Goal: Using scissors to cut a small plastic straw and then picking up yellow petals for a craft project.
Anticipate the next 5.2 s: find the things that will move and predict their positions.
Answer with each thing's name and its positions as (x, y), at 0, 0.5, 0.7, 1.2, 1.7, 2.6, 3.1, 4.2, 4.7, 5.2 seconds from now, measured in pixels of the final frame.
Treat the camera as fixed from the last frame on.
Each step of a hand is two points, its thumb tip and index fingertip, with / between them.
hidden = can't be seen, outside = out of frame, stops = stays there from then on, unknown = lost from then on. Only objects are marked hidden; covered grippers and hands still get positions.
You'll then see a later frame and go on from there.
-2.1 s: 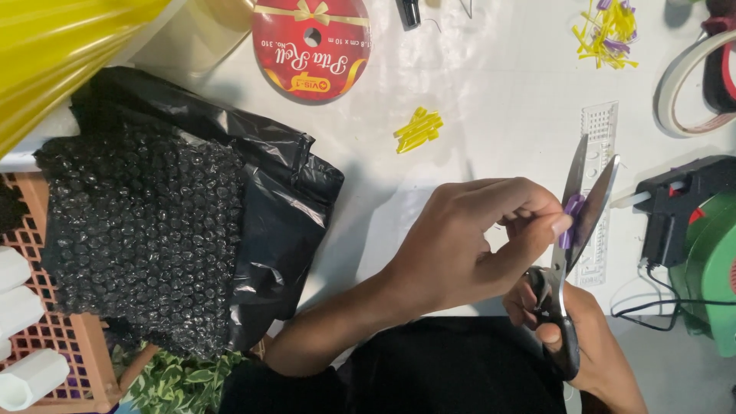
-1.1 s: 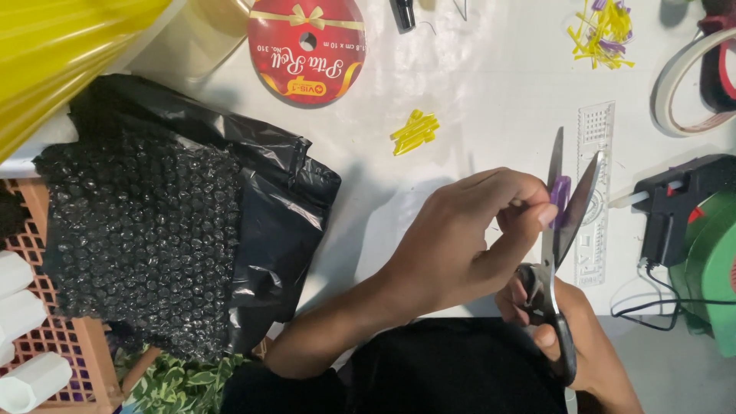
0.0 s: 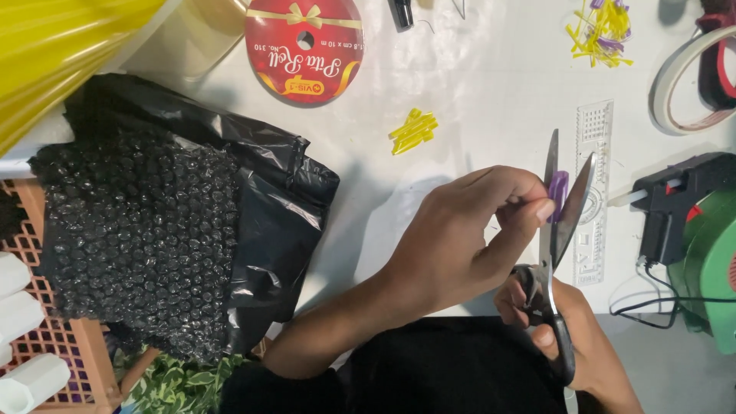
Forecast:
small purple straw piece: (558, 195) (556, 198) (556, 198) (554, 199) (554, 198) (563, 209) (566, 216) (568, 209) (570, 205) (568, 194)
left hand: (540, 208)/(532, 216) (537, 209)/(530, 220) (538, 208)/(528, 222) (539, 207)/(528, 219) (539, 208)/(528, 219) (546, 218)/(538, 228) (549, 226)/(541, 236) (547, 231)/(538, 234) (547, 224)/(542, 230) (545, 213)/(539, 225)

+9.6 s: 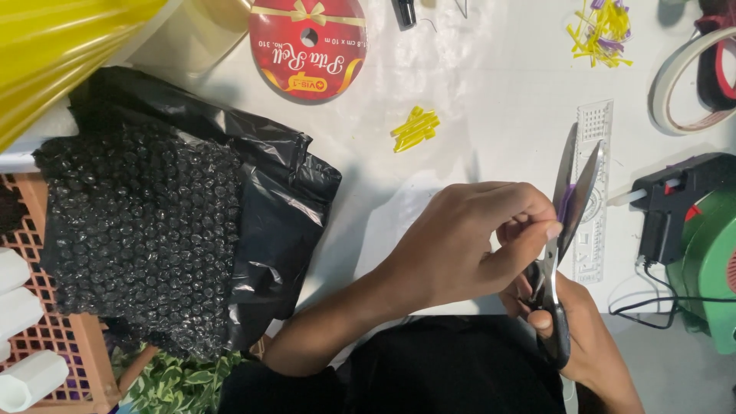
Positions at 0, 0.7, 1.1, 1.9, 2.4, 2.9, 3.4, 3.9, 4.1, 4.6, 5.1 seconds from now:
small purple straw piece: (567, 205) (566, 200) (565, 199) (569, 199) (565, 192) (572, 191) stops
left hand: (547, 227)/(539, 234) (544, 227)/(538, 231) (543, 229)/(536, 231) (543, 226)/(542, 231) (538, 215)/(538, 224) (547, 216)/(539, 223) (547, 211)/(543, 222) (552, 211)/(545, 225) (551, 212)/(545, 225) (544, 210)/(543, 217) (546, 209)/(543, 220)
right hand: (539, 310)/(526, 309) (536, 306)/(526, 305) (535, 306)/(527, 306) (541, 310)/(529, 310) (550, 326)/(524, 315) (547, 322)/(526, 316) (549, 324)/(529, 315) (555, 329)/(529, 315) (554, 323)/(534, 319) (546, 320)/(528, 315) (547, 318)/(528, 314)

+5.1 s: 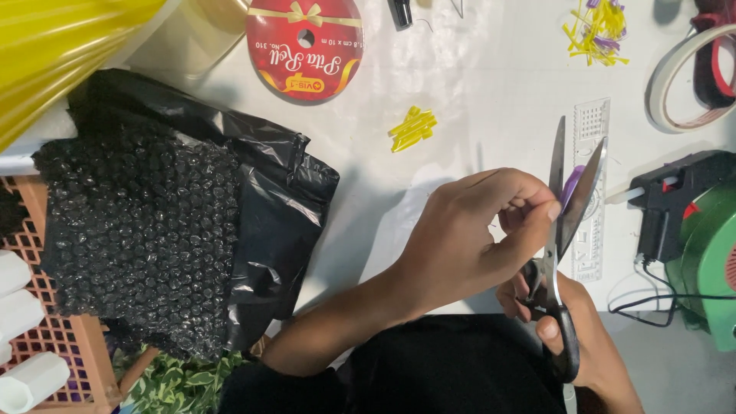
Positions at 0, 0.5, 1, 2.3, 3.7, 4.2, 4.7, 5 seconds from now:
left hand: (542, 208)/(540, 218) (540, 209)/(539, 218) (540, 209)/(533, 221) (542, 217)/(538, 228) (548, 224)/(544, 234) (545, 219)/(541, 230) (539, 206)/(536, 221) (540, 208)/(540, 218)

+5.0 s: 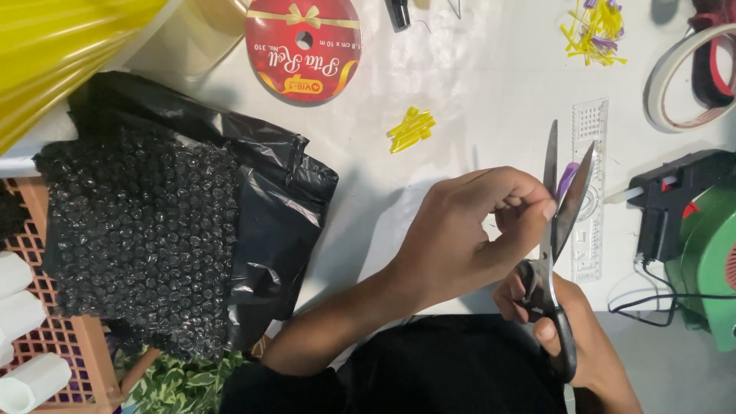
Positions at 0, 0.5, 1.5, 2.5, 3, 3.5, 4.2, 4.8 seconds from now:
small purple straw piece: (566, 184) (565, 183) (556, 180) (552, 187) (555, 194) (553, 192) (559, 197) (565, 206)
left hand: (537, 208)/(538, 217) (538, 207)/(539, 218) (531, 204)/(528, 216) (531, 216)/(525, 222) (535, 222)/(529, 229) (533, 221)/(528, 227) (538, 225)/(533, 230) (536, 234)/(537, 235)
right hand: (544, 320)/(525, 317) (542, 319)/(524, 313) (536, 309)/(525, 310) (537, 312)/(527, 313) (540, 310)/(529, 312) (538, 309)/(530, 309) (536, 308)/(525, 310) (542, 309)/(507, 315)

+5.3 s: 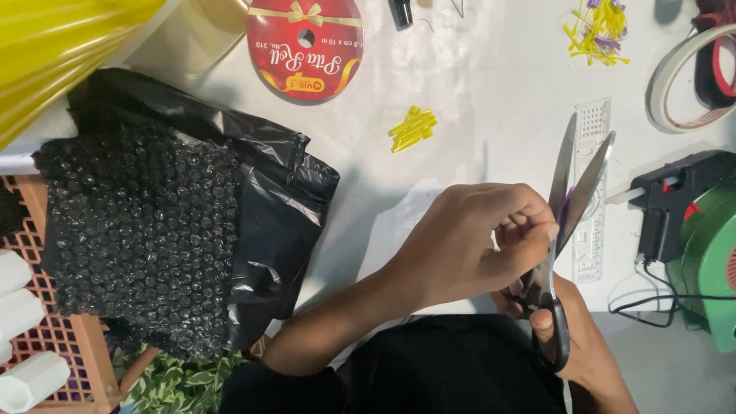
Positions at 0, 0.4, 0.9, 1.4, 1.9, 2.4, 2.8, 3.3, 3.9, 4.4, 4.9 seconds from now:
black-handled scissors: (549, 252) (552, 256) (702, 298) (710, 222) (660, 162) (673, 128) (669, 179) (667, 159) (691, 193) (682, 196) (567, 275)
small purple straw piece: (566, 206) (571, 203) (582, 223) (577, 223) (557, 217) (553, 200) (548, 183) (550, 201) (553, 175) (548, 175) (551, 182)
left hand: (538, 233)/(539, 236) (541, 227)/(541, 237) (563, 243)/(556, 252) (577, 247)/(559, 255) (556, 211)/(573, 194) (549, 220)/(540, 207) (541, 175)/(533, 200) (556, 191)/(537, 202) (558, 189)/(551, 192) (550, 190)/(540, 189) (545, 195)/(533, 204)
right hand: (540, 307)/(519, 313) (546, 320)/(515, 312) (615, 355)/(611, 290) (565, 238)/(616, 229) (560, 222)/(599, 213) (576, 196)/(611, 178) (566, 198)/(623, 192) (557, 199)/(606, 190) (561, 187)/(610, 194) (557, 194)/(602, 198) (566, 341)/(536, 318)

